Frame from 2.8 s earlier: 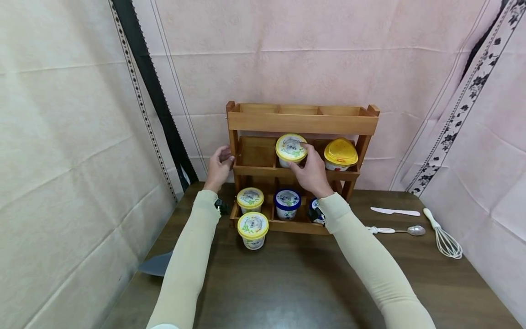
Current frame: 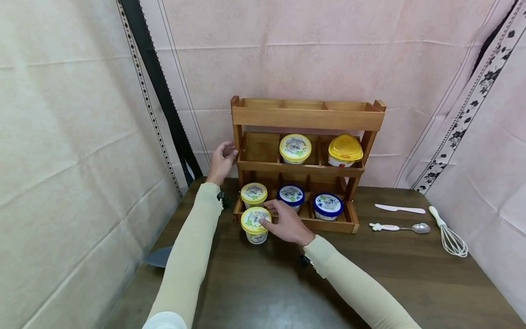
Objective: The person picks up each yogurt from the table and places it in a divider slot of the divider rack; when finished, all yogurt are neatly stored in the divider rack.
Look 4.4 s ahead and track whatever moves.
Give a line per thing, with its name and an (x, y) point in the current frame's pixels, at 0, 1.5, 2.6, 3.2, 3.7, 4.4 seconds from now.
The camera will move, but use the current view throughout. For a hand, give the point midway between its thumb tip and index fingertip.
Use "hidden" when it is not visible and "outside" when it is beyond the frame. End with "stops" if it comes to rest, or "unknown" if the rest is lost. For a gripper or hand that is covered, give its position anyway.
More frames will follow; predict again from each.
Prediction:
yogurt cup with yellow lid: (256, 224) (253, 222) (254, 168) (258, 147) (256, 143) (256, 147)
right hand: (261, 214) (254, 222) (255, 169) (258, 146) (254, 144) (254, 149)

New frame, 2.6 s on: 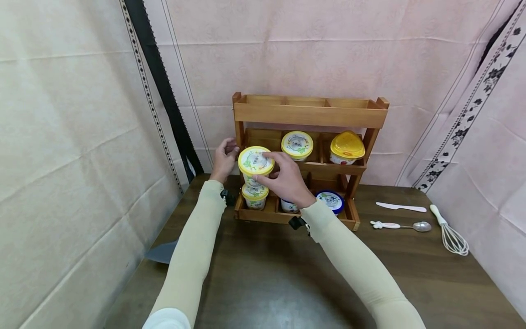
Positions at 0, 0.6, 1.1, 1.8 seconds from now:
yogurt cup with yellow lid: (256, 165) (260, 144) (258, 140) (258, 145)
right hand: (256, 166) (260, 143) (256, 141) (256, 146)

